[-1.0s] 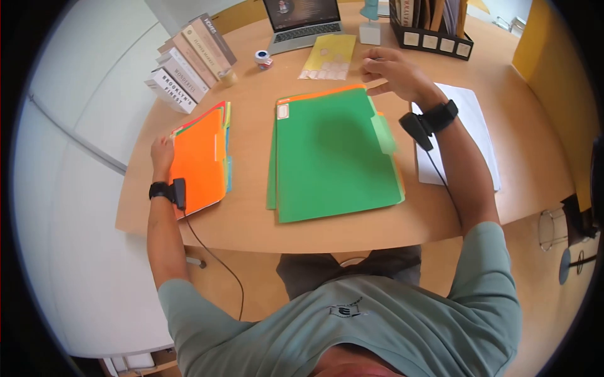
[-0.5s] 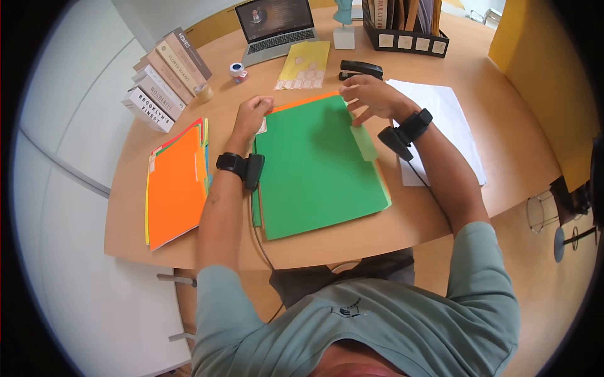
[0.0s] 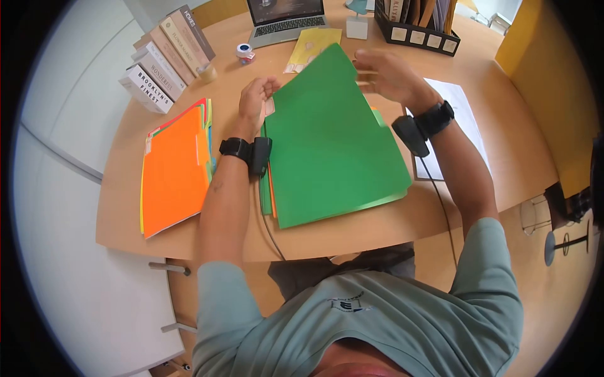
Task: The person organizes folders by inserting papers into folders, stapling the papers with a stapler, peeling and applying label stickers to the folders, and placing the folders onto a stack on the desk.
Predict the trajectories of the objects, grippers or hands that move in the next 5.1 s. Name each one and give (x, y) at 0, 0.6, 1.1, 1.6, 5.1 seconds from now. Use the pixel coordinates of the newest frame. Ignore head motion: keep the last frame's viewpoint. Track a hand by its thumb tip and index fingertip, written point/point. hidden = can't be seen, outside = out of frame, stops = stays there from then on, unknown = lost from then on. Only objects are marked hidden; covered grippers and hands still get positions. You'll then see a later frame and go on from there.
green file folder: (335, 146) (301, 152) (327, 151) (326, 151) hidden
white paper sheet: (458, 123) (458, 123) (442, 126) (447, 112) (335, 154)
black stapler: (374, 60) (374, 60) (374, 60) (374, 60) (309, 77)
left hand: (263, 79)/(276, 79) (240, 86)/(254, 81) (265, 82)/(271, 81) (260, 74)/(269, 75) unknown
right hand: (359, 53)/(347, 58) (447, 95)/(461, 89) (460, 114)/(472, 110) (479, 92)/(482, 96) (316, 81)/(301, 83)

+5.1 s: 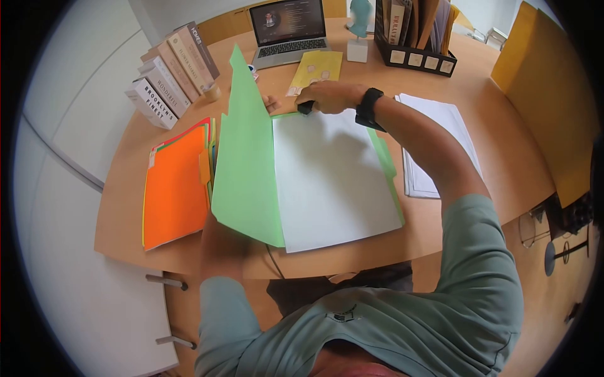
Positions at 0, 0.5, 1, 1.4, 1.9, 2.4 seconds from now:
right hand: (318, 106)/(303, 107) (310, 168)/(296, 138) (306, 163)/(296, 139) (305, 159)/(294, 139) (334, 110)/(309, 100) (326, 116)/(307, 104)

